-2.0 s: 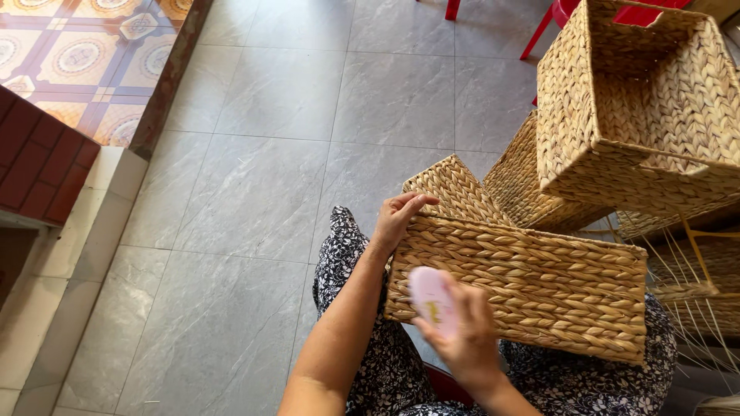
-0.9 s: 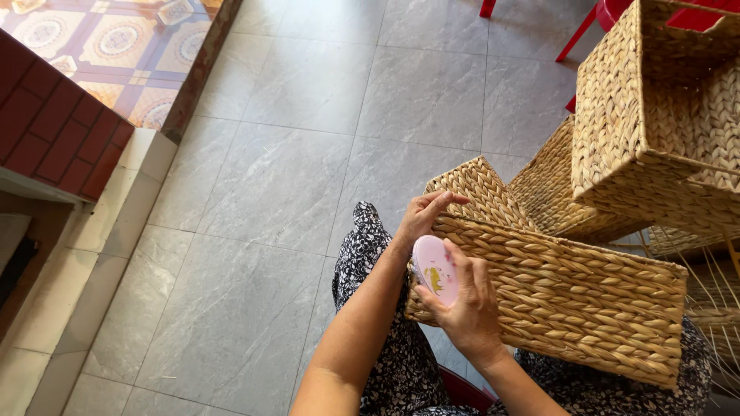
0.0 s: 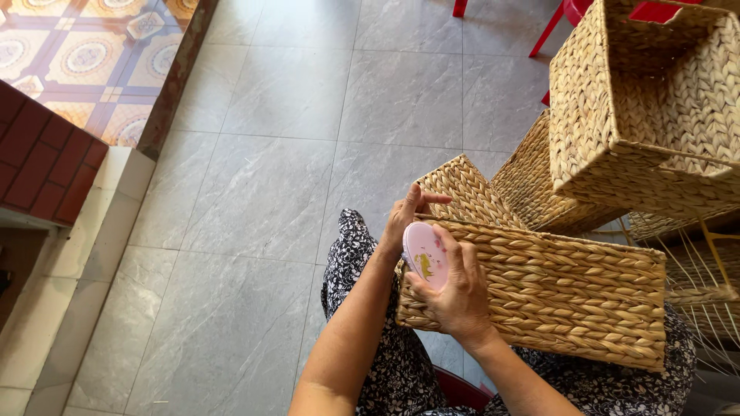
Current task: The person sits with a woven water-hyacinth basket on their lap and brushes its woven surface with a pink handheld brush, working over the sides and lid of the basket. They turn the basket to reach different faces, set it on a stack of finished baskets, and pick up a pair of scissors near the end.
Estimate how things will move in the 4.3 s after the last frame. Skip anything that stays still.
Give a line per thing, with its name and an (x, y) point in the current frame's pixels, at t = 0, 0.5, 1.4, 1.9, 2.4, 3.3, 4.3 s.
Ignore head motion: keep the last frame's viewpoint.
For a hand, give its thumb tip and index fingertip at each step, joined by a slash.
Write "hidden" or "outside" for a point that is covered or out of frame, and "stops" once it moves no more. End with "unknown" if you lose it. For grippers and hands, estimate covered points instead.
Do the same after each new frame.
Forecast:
pink oval handheld brush: (425, 255) (584, 269) (608, 275) (438, 252) (558, 286) (583, 312) (676, 342)
left hand: (417, 183)/(449, 198) (432, 193)/(458, 204) (428, 191)/(454, 201) (415, 184)/(443, 196) (425, 190)/(450, 200) stops
right hand: (408, 278)/(440, 226) (553, 275)/(611, 251) (576, 280)/(637, 259) (420, 274)/(456, 224) (533, 298)/(589, 270) (554, 321)/(616, 296) (643, 339)/(716, 340)

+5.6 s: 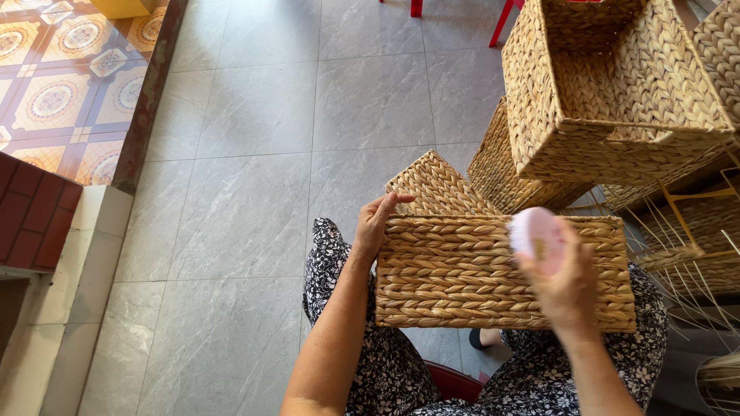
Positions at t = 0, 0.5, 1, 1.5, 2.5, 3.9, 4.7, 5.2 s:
pink oval handheld brush: (538, 240) (556, 237) (633, 238) (496, 233) (402, 241) (540, 269) (427, 292) (622, 291)
right hand: (520, 257)/(563, 223) (531, 247)/(582, 221) (605, 244)/(662, 228) (476, 249)/(519, 211) (386, 261)/(418, 211) (525, 287)/(566, 249) (414, 317)/(439, 265) (588, 303)/(653, 277)

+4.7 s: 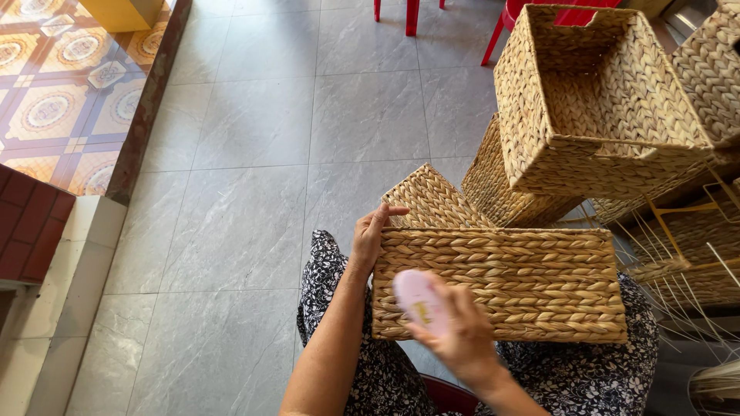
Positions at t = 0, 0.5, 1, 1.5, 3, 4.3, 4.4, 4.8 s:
pink oval handheld brush: (422, 304) (612, 302) (576, 294) (524, 283) (564, 291) (587, 313) (554, 310) (385, 301)
left hand: (385, 202)/(407, 207) (393, 205)/(415, 209) (386, 204)/(406, 208) (387, 205)/(407, 207) (392, 210)/(409, 212) (397, 211)/(411, 212) stops
right hand: (409, 329)/(433, 276) (580, 315)/(641, 289) (551, 309)/(601, 278) (503, 299)/(548, 267) (537, 303)/(590, 275) (559, 324)/(615, 296) (529, 324)/(584, 290) (374, 328)/(395, 271)

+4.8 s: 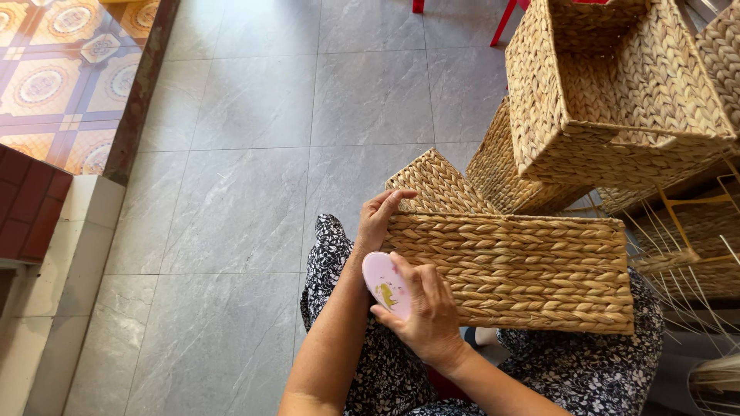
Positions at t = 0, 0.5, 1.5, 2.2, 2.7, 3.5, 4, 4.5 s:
woven water-hyacinth basket: (504, 273) (510, 276) (499, 271) (479, 261) (473, 271) (538, 270) (527, 280) (519, 281)
pink oval handheld brush: (387, 285) (508, 267) (398, 316) (619, 302) (619, 324) (680, 348) (553, 313) (654, 282)
left hand: (401, 190)/(416, 191) (408, 196)/(422, 197) (394, 188)/(410, 189) (477, 185)/(457, 195) (589, 224)/(564, 230) (450, 172)/(449, 206) (454, 231)/(438, 245) (448, 239)/(431, 251)
right hand: (376, 312)/(399, 256) (483, 283)/(527, 245) (384, 346)/(409, 287) (594, 306)/(652, 293) (625, 324)/(649, 309) (719, 374)/(715, 330) (535, 340)/(593, 293) (603, 288)/(699, 276)

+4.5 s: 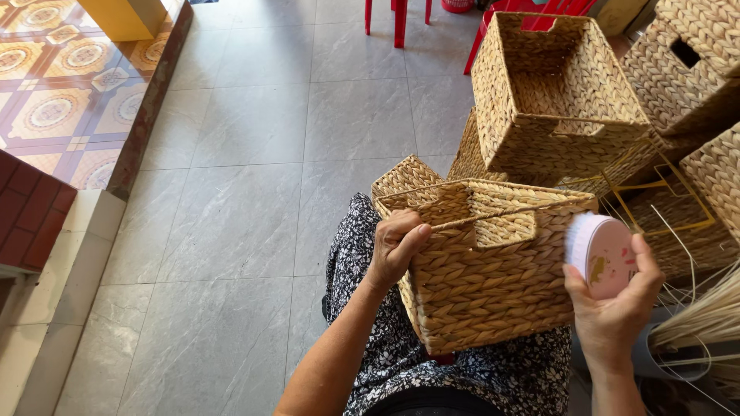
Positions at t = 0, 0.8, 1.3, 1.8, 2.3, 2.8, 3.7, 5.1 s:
pink oval handheld brush: (601, 257) (600, 254) (406, 312) (597, 263) (440, 324) (543, 293) (526, 281) (519, 248)
left hand: (424, 226)/(411, 241) (412, 227)/(398, 241) (394, 223)/(387, 236) (408, 223)/(396, 238) (399, 219)/(385, 236) stops
right hand: (562, 266)/(636, 247) (558, 264)/(626, 239) (395, 341)/(430, 284) (552, 276)/(622, 251) (425, 350)/(462, 295) (513, 307)/(574, 276) (496, 297)/(555, 259) (486, 262)/(549, 228)

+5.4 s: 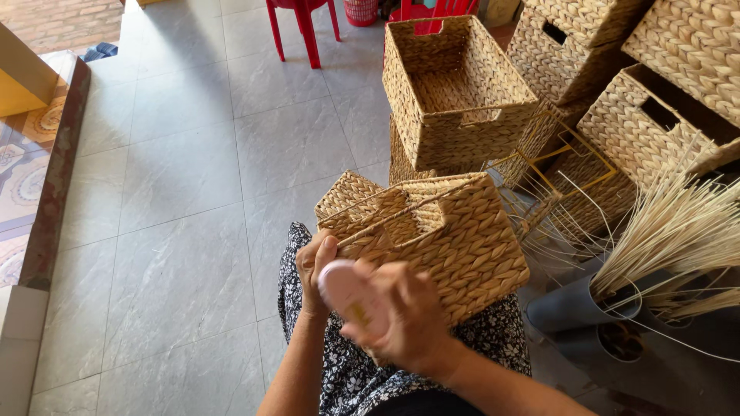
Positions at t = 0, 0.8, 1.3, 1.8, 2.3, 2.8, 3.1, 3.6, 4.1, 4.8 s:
pink oval handheld brush: (354, 299) (374, 339) (534, 252) (389, 330) (489, 270) (420, 298) (520, 247) (372, 325) (517, 235) (518, 221)
right hand: (345, 333)/(367, 268) (373, 369)/(400, 303) (508, 267)/(557, 240) (383, 359)/(409, 302) (465, 289)/(513, 258) (407, 318)/(440, 271) (491, 266)/(541, 238) (366, 357)/(392, 296) (487, 255)/(536, 224) (493, 239)/(547, 210)

